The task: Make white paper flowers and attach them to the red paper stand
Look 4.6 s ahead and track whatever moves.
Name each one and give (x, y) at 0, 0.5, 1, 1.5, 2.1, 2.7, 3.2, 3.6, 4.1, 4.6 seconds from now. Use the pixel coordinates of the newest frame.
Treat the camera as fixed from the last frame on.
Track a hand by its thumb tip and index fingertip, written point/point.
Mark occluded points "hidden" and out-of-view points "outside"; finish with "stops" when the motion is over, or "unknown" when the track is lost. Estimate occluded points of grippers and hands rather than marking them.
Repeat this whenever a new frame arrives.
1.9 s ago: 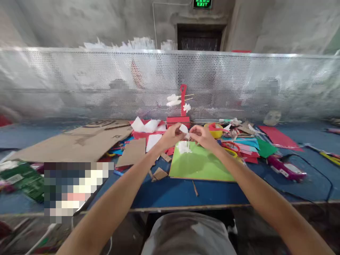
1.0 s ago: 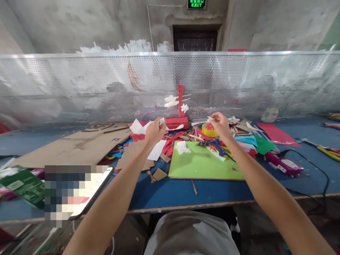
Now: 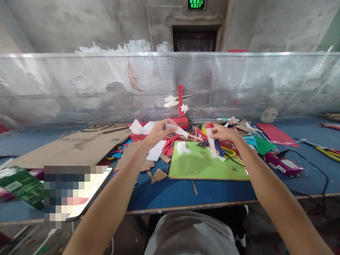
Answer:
white paper strip: (178, 130) (186, 139) (182, 137) (186, 139) (189, 141) (187, 141) (189, 139) (189, 136) stops
white paper strip: (211, 143) (212, 155) stops
left hand: (177, 128)/(176, 128) (183, 135)/(182, 134) (184, 140)/(185, 136) (184, 141)/(187, 142) (186, 142)/(184, 143) (186, 145)/(186, 144) (186, 143)/(187, 143) (188, 143)/(186, 140) (189, 143)/(190, 138) (188, 142)/(190, 137)
right hand: (210, 138)/(213, 139) (197, 137)/(191, 128) (188, 140)/(189, 139) (188, 141)/(190, 140) (191, 142)/(185, 141) (187, 142)/(185, 143) (189, 138)/(187, 138) (190, 136)/(190, 136) stops

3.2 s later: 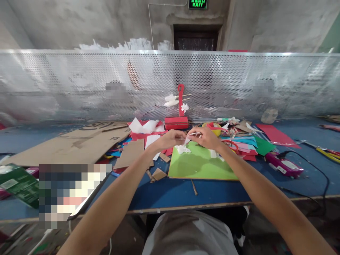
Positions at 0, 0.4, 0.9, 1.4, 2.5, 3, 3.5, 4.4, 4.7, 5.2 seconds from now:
left hand: (186, 143)/(187, 143) (188, 142)/(186, 139) (189, 142)/(190, 138) (188, 141)/(190, 137) (185, 137)/(188, 135) (184, 132)/(182, 129) (185, 132)/(182, 130) (182, 133)/(186, 131) (181, 135)/(184, 134) (181, 135)/(184, 136)
right hand: (189, 137)/(187, 137) (190, 135)/(190, 135) (190, 134)/(191, 135) (190, 134)/(191, 134) (188, 138)/(188, 128) (185, 139)/(184, 136) (185, 140)/(186, 136) (185, 139)/(188, 139) stops

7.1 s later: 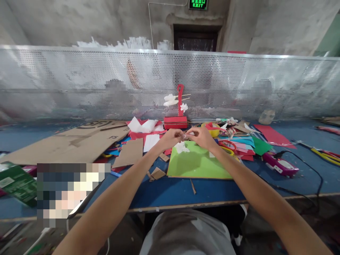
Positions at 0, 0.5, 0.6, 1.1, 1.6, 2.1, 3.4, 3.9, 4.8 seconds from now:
right hand: (185, 135)/(185, 136) (187, 136)/(184, 136) (188, 135)/(185, 136) (188, 133)/(188, 139) (188, 133)/(188, 134) (188, 131)/(193, 140) (186, 135)/(191, 143) (190, 132)/(190, 132) (189, 131)/(191, 137)

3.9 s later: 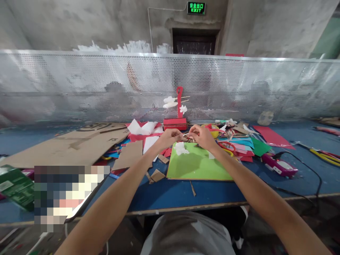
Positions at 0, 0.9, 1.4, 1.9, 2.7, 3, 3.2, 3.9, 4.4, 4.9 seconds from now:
white paper strip: (186, 135) (186, 136) (185, 136) (185, 136) (180, 144) (180, 145) (179, 145) hidden hidden hidden
white paper strip: (211, 156) (211, 156) (211, 156) (211, 156) (211, 156) (211, 156) (211, 156) (200, 142) (191, 147) (190, 142)
left hand: (183, 136)/(183, 138) (183, 137)/(183, 139) (183, 136)/(182, 137) (183, 138)/(182, 139) (178, 144)/(178, 144) (178, 142)/(177, 143) (177, 140)/(176, 141) (186, 139)/(186, 134) (185, 136)/(185, 130) (183, 133)/(182, 128)
right hand: (189, 134)/(189, 134) (188, 133)/(191, 139) (190, 134)/(189, 134) (189, 134)/(191, 139) (201, 129)/(202, 131) (207, 139)/(210, 136) (208, 139)/(209, 137) (196, 136)/(195, 128) (187, 145)/(187, 136) (186, 143)/(187, 139)

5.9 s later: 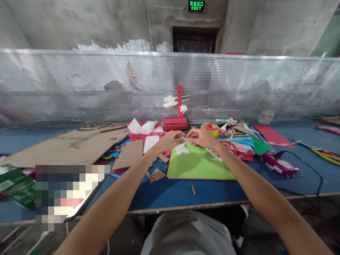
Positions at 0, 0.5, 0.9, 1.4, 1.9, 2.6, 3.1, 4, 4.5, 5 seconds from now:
white paper strip: (185, 140) (189, 142) (190, 140) (191, 143) (189, 140) (190, 134) (189, 137) (183, 137) stops
left hand: (186, 140)/(186, 140) (184, 141)/(183, 142) (184, 143)/(184, 143) (184, 144)/(185, 143) (188, 144)/(185, 143) (189, 142)/(190, 138) (189, 140)/(188, 138) (184, 133)/(180, 131) (181, 135)/(186, 133) (181, 135)/(184, 135)
right hand: (187, 140)/(188, 139) (188, 146)/(184, 140) (190, 141)/(186, 140) (187, 144)/(186, 144) (188, 136)/(187, 137) (190, 135)/(188, 132) (187, 139)/(186, 133) (184, 138)/(185, 136) (187, 138)/(185, 139) (185, 141)/(185, 141)

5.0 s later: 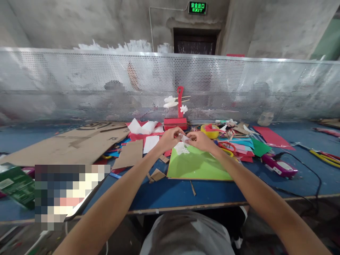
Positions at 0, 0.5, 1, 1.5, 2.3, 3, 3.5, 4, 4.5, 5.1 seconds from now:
left hand: (181, 136)/(184, 136) (180, 135)/(185, 134) (181, 139)/(186, 136) (181, 140)/(186, 138) (183, 141)/(183, 141) stops

